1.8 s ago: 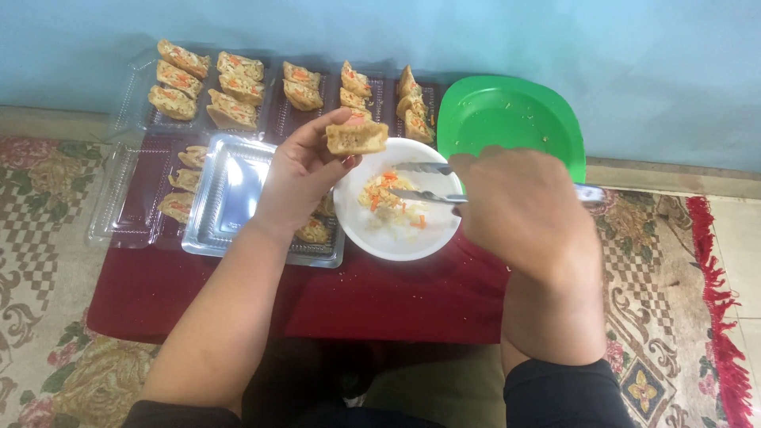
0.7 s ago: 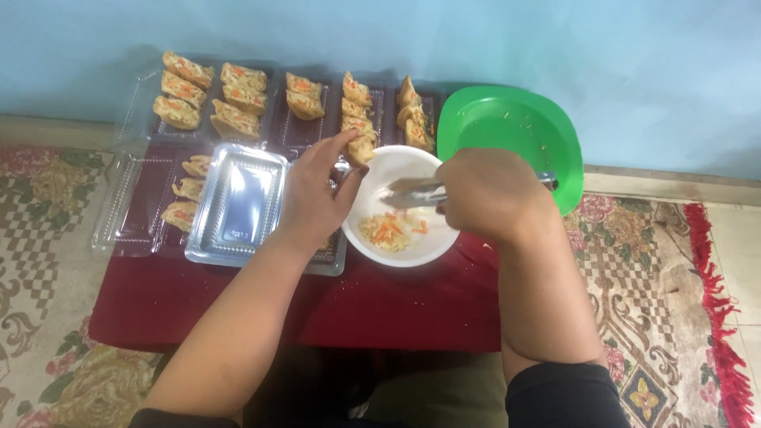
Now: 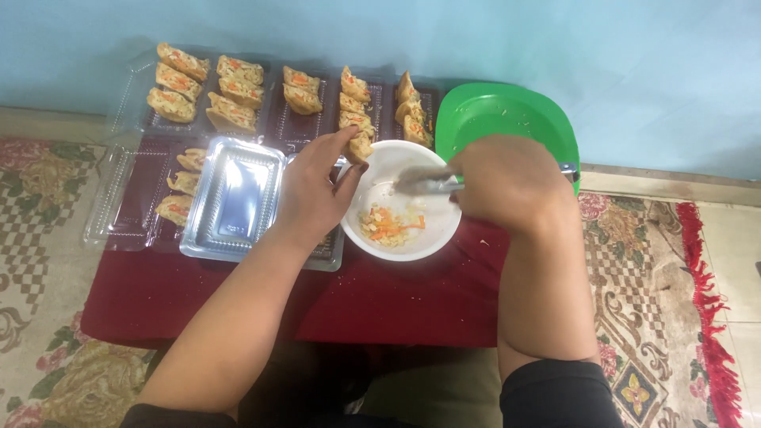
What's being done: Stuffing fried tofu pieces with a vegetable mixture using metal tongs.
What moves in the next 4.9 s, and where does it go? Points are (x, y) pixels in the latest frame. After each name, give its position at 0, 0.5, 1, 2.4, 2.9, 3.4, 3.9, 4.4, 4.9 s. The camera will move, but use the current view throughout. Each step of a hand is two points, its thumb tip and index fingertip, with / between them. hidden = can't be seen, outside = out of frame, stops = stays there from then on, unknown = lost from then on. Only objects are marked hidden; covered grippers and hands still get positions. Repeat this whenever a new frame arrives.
metal tongs: (454, 181) (448, 190) (439, 177) (484, 209) (434, 217) (466, 202) (467, 166) (458, 167) (469, 171)
fried tofu piece: (359, 146) (358, 149) (358, 151) (357, 149) (353, 146) (347, 127) (371, 159) (379, 168) (371, 163)
left hand: (363, 165)/(358, 128) (363, 165)/(356, 129) (361, 166)/(356, 129) (363, 165)/(352, 131) (358, 164)/(348, 129) (344, 146)/(340, 106) (366, 180)/(358, 145) (371, 189)/(367, 154) (370, 182)/(360, 152)
right hand: (468, 196)/(474, 195) (472, 191)/(477, 198) (456, 195)/(458, 190) (497, 235)/(487, 198) (453, 232)/(447, 211) (478, 213)/(459, 197) (468, 182)/(465, 154) (458, 182)/(449, 154) (478, 184)/(470, 160)

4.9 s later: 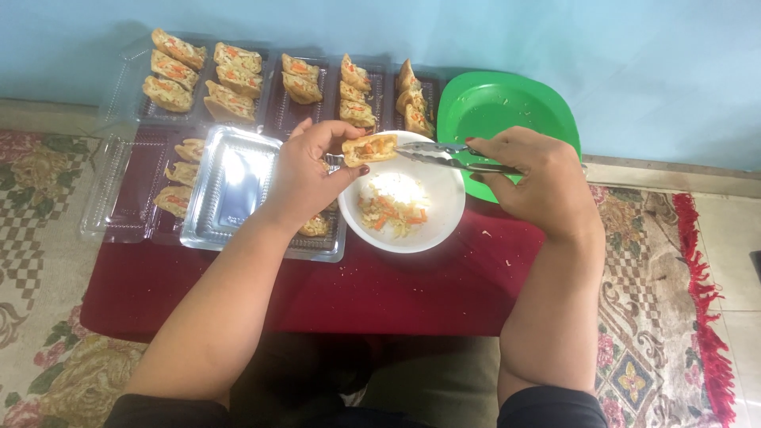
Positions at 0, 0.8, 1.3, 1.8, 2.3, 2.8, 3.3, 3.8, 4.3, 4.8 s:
metal tongs: (470, 157) (461, 163) (462, 163) (460, 163) (455, 163) (465, 164) (465, 166) (449, 163) (454, 171) (453, 170)
right hand: (478, 170)/(471, 146) (463, 177)/(450, 154) (470, 184)/(457, 150) (465, 177)/(451, 152) (458, 178)/(446, 154) (476, 181)/(464, 155) (471, 178)/(462, 156) (451, 180)/(444, 154) (458, 182)/(448, 162) (454, 185)/(445, 162)

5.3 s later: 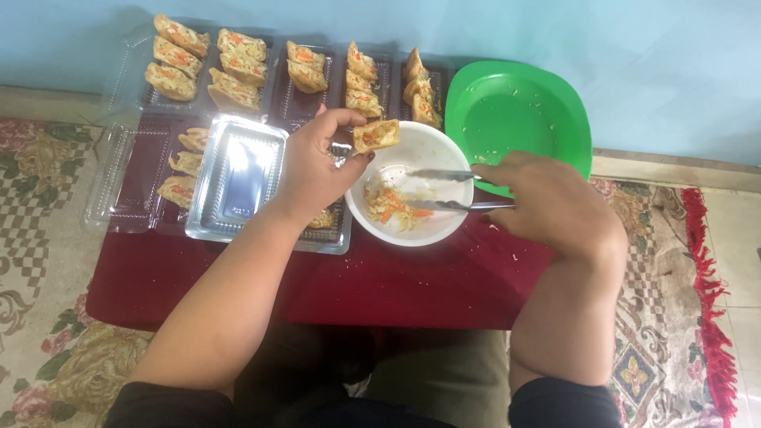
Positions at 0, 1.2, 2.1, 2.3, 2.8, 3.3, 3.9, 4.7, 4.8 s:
metal tongs: (482, 191) (483, 143) (489, 144) (476, 147) (509, 183) (466, 195) (494, 137) (502, 132) (491, 132)
fried tofu piece: (376, 136) (386, 153) stops
left hand: (368, 156)/(363, 124) (380, 174)/(375, 142) (377, 176)/(375, 141) (376, 177)/(373, 143) (374, 173)/(370, 141) (371, 171)/(368, 138) (376, 173)/(373, 140) stops
right hand: (507, 216)/(477, 170) (506, 163)/(478, 122) (517, 156)/(486, 123) (503, 155)/(470, 125) (539, 200)/(496, 158) (468, 184)/(485, 194) (513, 152)/(480, 118) (513, 149)/(488, 112) (506, 147)/(477, 107)

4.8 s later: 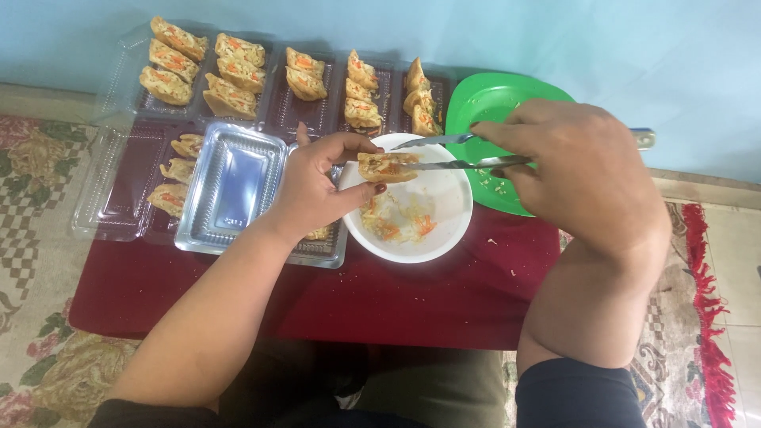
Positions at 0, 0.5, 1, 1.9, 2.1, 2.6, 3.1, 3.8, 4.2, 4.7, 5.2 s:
metal tongs: (493, 150) (502, 151) (496, 161) (522, 155) (533, 171) (447, 189) (430, 188) (487, 142) (482, 149) (503, 188) (450, 198)
fried tofu piece: (388, 166) (387, 167) (388, 170) (380, 163) (363, 124) (379, 137) (377, 131) (382, 140) (387, 145) (376, 131) (375, 132)
left hand: (376, 192)/(373, 156) (376, 192)/(373, 157) (376, 192)/(374, 158) (365, 187)/(369, 150) (354, 151)/(351, 103) (369, 167)/(366, 118) (372, 161)/(378, 111) (375, 167)/(383, 119) (376, 167)/(388, 127) (371, 163)/(375, 116) (372, 162)/(377, 117)
right hand: (508, 166)/(479, 125) (510, 165)/(488, 128) (517, 181)/(485, 139) (525, 176)/(502, 130) (541, 196)/(513, 143) (456, 189)/(431, 177) (441, 183)/(430, 185) (512, 146)/(476, 122) (505, 152)/(470, 127) (538, 190)/(486, 164) (462, 204)/(447, 196)

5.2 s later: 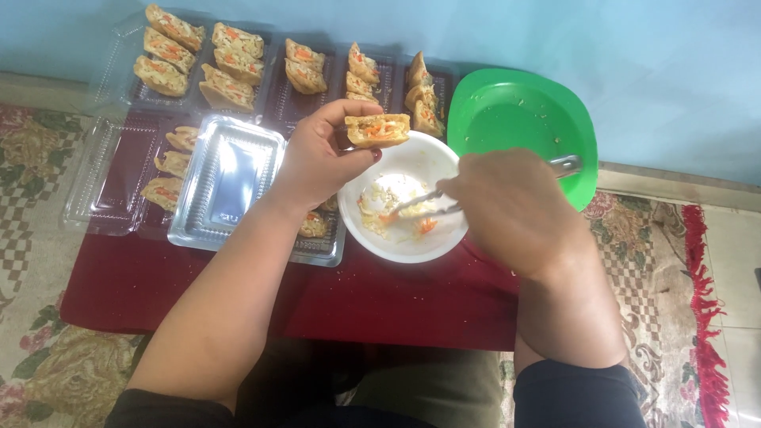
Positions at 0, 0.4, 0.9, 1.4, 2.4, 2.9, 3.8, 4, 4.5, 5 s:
metal tongs: (452, 197) (476, 193) (455, 186) (485, 128) (484, 190) (436, 191) (493, 146) (469, 132) (483, 128) (478, 131)
right hand: (463, 203)/(448, 195) (496, 204)/(475, 189) (476, 187)/(475, 196) (505, 143)/(480, 108) (510, 214)/(474, 182) (457, 211)/(439, 194) (517, 165)/(484, 126) (500, 146)/(464, 111) (506, 146)/(477, 107) (509, 147)/(474, 109)

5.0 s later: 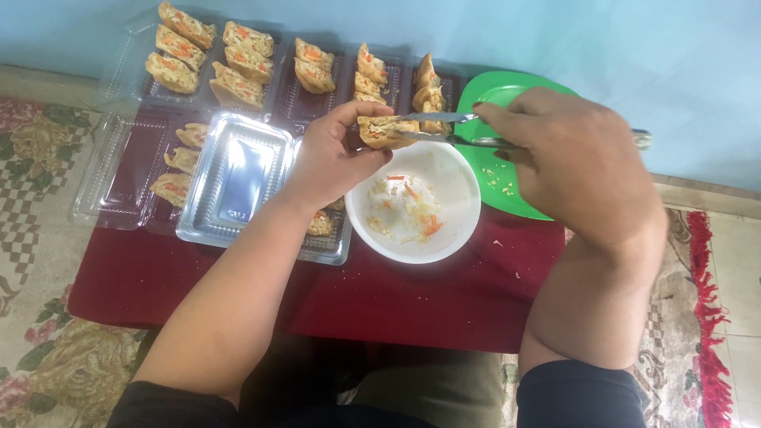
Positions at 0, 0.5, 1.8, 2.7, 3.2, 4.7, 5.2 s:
metal tongs: (487, 130) (481, 127) (477, 180) (491, 133) (489, 135) (494, 138) (469, 172)
right hand: (518, 146)/(483, 108) (516, 143)/(479, 104) (500, 195)/(489, 197) (515, 151)/(488, 109) (520, 152)/(490, 112) (513, 156)/(485, 112) (492, 180)/(483, 179)

